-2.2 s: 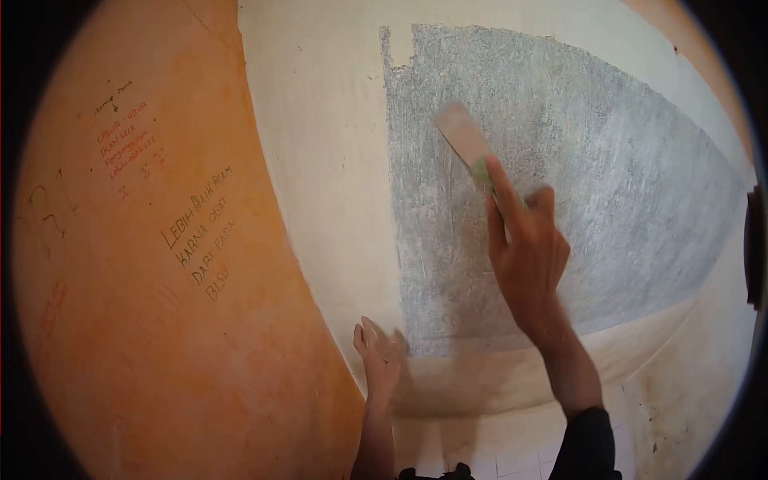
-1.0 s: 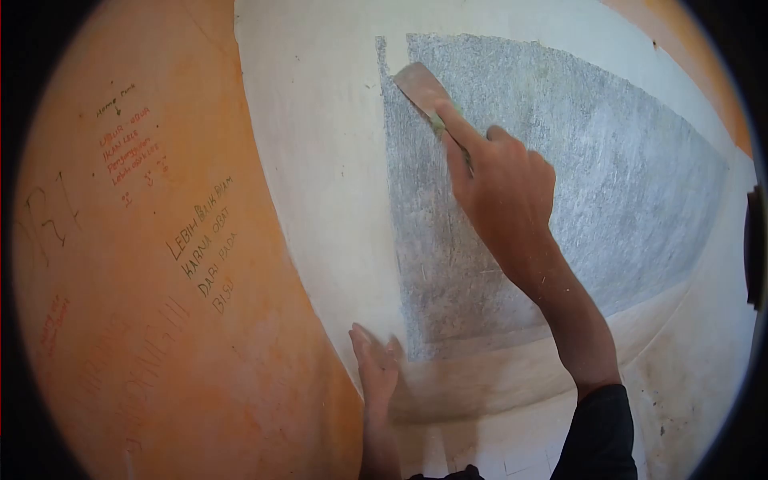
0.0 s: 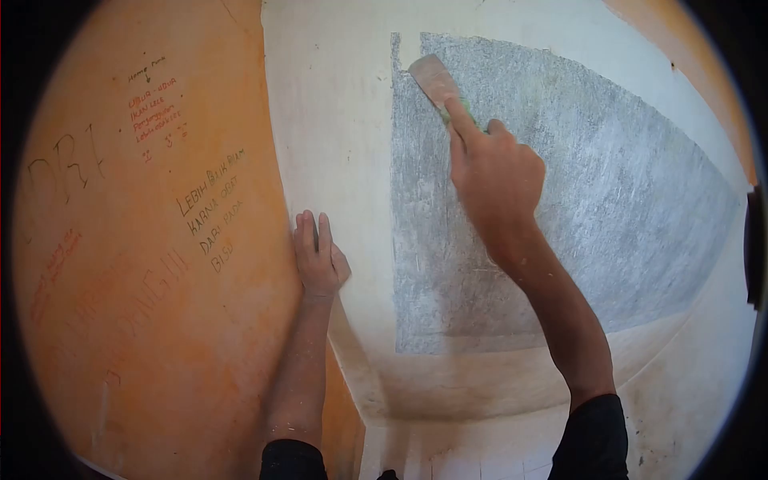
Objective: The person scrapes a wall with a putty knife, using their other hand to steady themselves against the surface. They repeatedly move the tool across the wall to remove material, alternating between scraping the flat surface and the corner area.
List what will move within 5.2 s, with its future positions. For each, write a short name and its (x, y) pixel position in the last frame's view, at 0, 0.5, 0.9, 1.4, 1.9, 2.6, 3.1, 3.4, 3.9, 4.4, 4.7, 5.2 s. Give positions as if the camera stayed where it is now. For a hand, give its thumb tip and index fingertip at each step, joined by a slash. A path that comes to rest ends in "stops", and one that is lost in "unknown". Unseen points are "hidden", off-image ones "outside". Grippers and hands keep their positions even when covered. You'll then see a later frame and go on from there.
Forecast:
putty knife with green handle: (450, 109) (451, 108) (452, 103) (443, 108) (439, 113) (434, 104) (437, 95) (431, 94) (454, 124) (427, 107) (422, 105) (426, 127)
right hand: (456, 132)/(451, 98) (460, 131)/(451, 100) (462, 127)/(455, 98) (455, 129)/(447, 100) (456, 130)/(445, 108) (447, 123)/(440, 99) (451, 108)/(445, 92) (439, 114)/(438, 93) (461, 144)/(458, 119) (435, 128)/(434, 101) (428, 127)/(427, 102) (432, 145)/(430, 121)

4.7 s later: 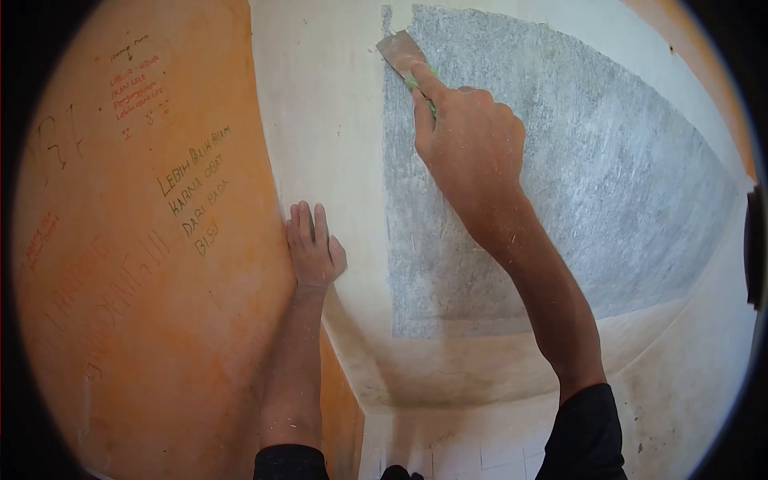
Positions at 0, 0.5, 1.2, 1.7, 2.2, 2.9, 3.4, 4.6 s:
putty knife with green handle: (415, 78) (419, 100) (416, 82) (432, 82) (455, 83) (428, 100) (421, 95) (398, 32)
right hand: (422, 100)/(420, 75) (427, 118)/(423, 94) (427, 103)/(423, 79) (438, 98)/(438, 70) (465, 96)/(485, 90) (446, 94)/(430, 126) (437, 72)/(407, 107) (414, 15)/(386, 42)

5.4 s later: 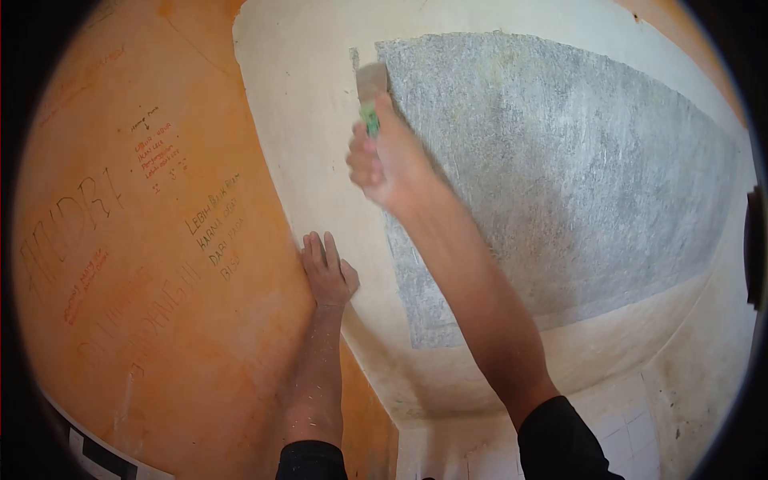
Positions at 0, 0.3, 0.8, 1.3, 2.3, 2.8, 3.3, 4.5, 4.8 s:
putty knife with green handle: (371, 110) (371, 112) (374, 129) (359, 84) (396, 112) (400, 109) (398, 100) (371, 94) (374, 109)
right hand: (382, 96)/(362, 132) (386, 96)/(362, 133) (387, 110)/(361, 143) (372, 74)/(340, 105) (404, 97)/(388, 132) (408, 94)/(394, 130) (407, 87)/(392, 125) (380, 79)/(361, 118) (383, 94)/(362, 130)

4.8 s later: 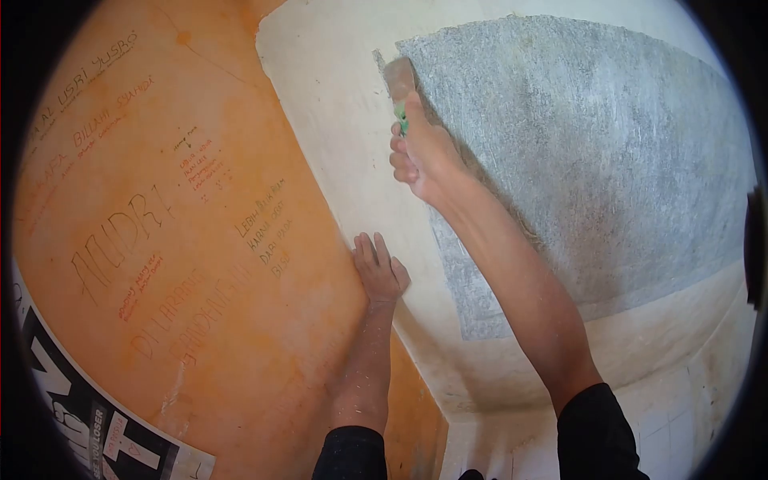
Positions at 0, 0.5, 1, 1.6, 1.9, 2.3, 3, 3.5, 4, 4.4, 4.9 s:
putty knife with green handle: (402, 108) (396, 108) (431, 145) (455, 247) (422, 165) (426, 108) (397, 94) (393, 82) (391, 76) (413, 90) (399, 99)
left hand: (393, 257)/(375, 233) (392, 259)/(376, 235) (390, 257)/(373, 234) (459, 266)/(442, 239) (427, 188)/(411, 162) (438, 111)/(409, 108) (404, 104)/(385, 101) (404, 91)/(382, 92) (397, 84)/(380, 79) (418, 94)/(405, 89) (407, 100)/(399, 91)
right hand: (409, 92)/(394, 129) (407, 98)/(388, 134) (442, 133)/(426, 173) (466, 252)/(441, 262) (598, 278)/(612, 268) (579, 286)/(623, 262) (583, 281)/(620, 263) (582, 283)/(617, 264) (584, 280)/(620, 261) (582, 280)/(620, 261) (591, 216)/(603, 191)

